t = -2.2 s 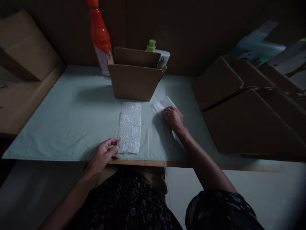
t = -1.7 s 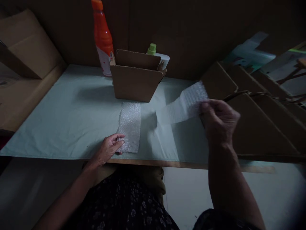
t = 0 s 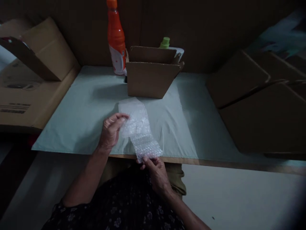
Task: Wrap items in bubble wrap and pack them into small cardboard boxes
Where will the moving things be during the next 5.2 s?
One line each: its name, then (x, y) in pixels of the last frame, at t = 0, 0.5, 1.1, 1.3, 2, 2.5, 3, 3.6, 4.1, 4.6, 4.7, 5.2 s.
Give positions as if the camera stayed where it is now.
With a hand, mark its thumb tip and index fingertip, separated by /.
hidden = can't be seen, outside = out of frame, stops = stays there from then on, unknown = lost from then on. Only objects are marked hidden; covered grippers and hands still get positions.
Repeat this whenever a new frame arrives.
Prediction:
short bubble wrap strip: (132, 118) (137, 122) (136, 124) (137, 125) (135, 122) (134, 120) (134, 119) (139, 122) (140, 125) (137, 120) hidden hidden
bubble wrap strip: (144, 143) (150, 148) (148, 150) (148, 151) (144, 143) (140, 138) (140, 138) (142, 139) (140, 139) (135, 127) (136, 126) (136, 143)
left hand: (125, 120)/(127, 118) (137, 134)/(137, 132) (136, 140)/(136, 138) (139, 141)/(138, 139) (137, 145)/(139, 140) (134, 142)/(132, 131) (136, 145)/(139, 135) (134, 140)/(136, 135) (137, 141)/(138, 135) (129, 134)/(125, 125) (129, 138)/(127, 129) (138, 142)/(138, 137)
right hand: (144, 156)/(141, 158) (146, 155)/(144, 160) (146, 154)/(143, 161) (147, 155)/(143, 162) (151, 156)/(146, 152) (150, 146)/(143, 138) (147, 141)/(141, 138) (148, 140)/(146, 135) (145, 142)/(141, 137) (140, 133)/(137, 129) (140, 133)/(137, 128) (143, 142)/(144, 135)

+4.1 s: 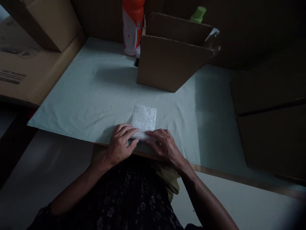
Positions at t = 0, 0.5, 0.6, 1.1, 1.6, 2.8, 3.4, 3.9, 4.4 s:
short bubble wrap strip: (144, 119) (141, 113) hidden hidden hidden hidden hidden hidden hidden
bubble wrap strip: (142, 134) (138, 120) (139, 119) (136, 138) (141, 140) (193, 131) outside (203, 77) (189, 85)
small cardboard box with white carton: (172, 55) (172, 55) (172, 55) (172, 55) (172, 55) (178, 60) (165, 87) (162, 85) (159, 84)
left hand: (138, 137)/(140, 129) (131, 127)/(127, 116) (130, 132)/(129, 121) (139, 139)/(140, 132) (144, 147)/(144, 139) (154, 65)/(157, 69) (139, 97)/(146, 96) (140, 92)/(147, 91) (138, 93)/(147, 91)
right hand: (146, 138)/(143, 132) (143, 128)/(140, 122) (142, 127)/(141, 121) (144, 139)/(146, 131) (142, 141)/(142, 134) (198, 131)/(201, 133) outside (213, 77)/(217, 74) (190, 89)/(196, 94)

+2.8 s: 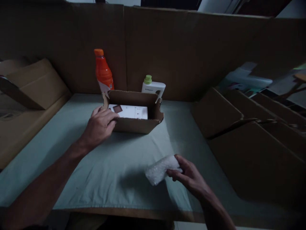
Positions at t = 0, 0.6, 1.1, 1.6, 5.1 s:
bubble wrap strip: (163, 169) (217, 138) (152, 124) (146, 128) hidden
small cardboard box with white carton: (133, 113) (120, 139) (121, 137) (119, 136) (203, 111)
left hand: (115, 119)/(119, 120) (98, 153)/(105, 149) (100, 147)/(108, 143) (98, 147)/(108, 143) unknown
right hand: (166, 169)/(171, 170) (215, 141)/(224, 138) (156, 125)/(160, 121) (147, 132)/(153, 135) (189, 145)/(186, 140)

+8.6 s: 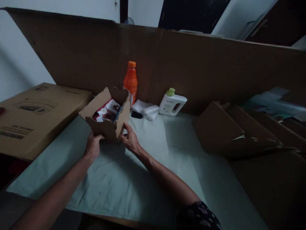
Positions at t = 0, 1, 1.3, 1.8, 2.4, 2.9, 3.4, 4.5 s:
long bubble wrap strip: (151, 110) (144, 154) (136, 176) (136, 164) (143, 163) (141, 164) (155, 175) (150, 169)
right hand: (121, 137)/(121, 123) (154, 147)/(149, 138) (145, 168)/(143, 156) (166, 176)/(160, 174) (180, 162)/(180, 158) (174, 157)/(174, 156) (192, 219)/(187, 191) outside/(168, 203)

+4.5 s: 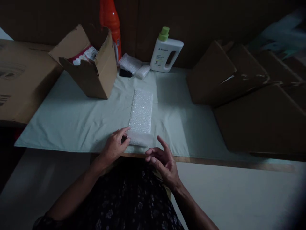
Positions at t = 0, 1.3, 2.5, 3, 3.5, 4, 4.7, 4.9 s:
long bubble wrap strip: (142, 118) (141, 121) (138, 124) (139, 126) (136, 128) (138, 129) (141, 138) (143, 137)
left hand: (128, 138)/(131, 129) (132, 138)/(135, 130) (132, 142)/(136, 134) (133, 136)/(134, 128) (130, 135)/(130, 129) (125, 139)/(119, 126) (119, 129)/(112, 114) (101, 88)/(86, 64)
right hand: (152, 157)/(155, 138) (149, 146)/(145, 141) (146, 141)/(143, 137) (144, 143)/(142, 134) (144, 143)/(144, 132) (143, 136)/(140, 129) (146, 138)/(145, 140) (147, 138)/(147, 139)

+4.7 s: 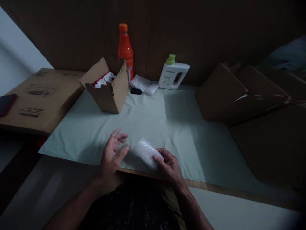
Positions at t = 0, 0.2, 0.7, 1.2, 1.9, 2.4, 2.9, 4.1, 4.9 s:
small cardboard box with snack packets: (107, 86) (107, 86) (115, 91) (134, 119) (123, 112) (132, 118) (151, 121) outside (276, 139)
long bubble wrap strip: (148, 155) (150, 154) (155, 161) (195, 139) (132, 120) (132, 121) (149, 123) (268, 137) hidden
left hand: (127, 145)/(121, 129) (114, 107)/(105, 89) (117, 98)/(117, 100) (105, 138)/(119, 138) (109, 133)/(117, 129) (115, 138)/(109, 123) (131, 139)/(129, 128) (218, 159)/(225, 146) (173, 197)/(178, 171)
right hand: (153, 156)/(153, 157) (154, 155)/(154, 156) (162, 162)/(160, 162) (209, 147)/(206, 136) (140, 118)/(137, 115) (159, 138)/(162, 125) (173, 145)/(176, 135) (236, 187)/(243, 176) (188, 148)/(184, 140)

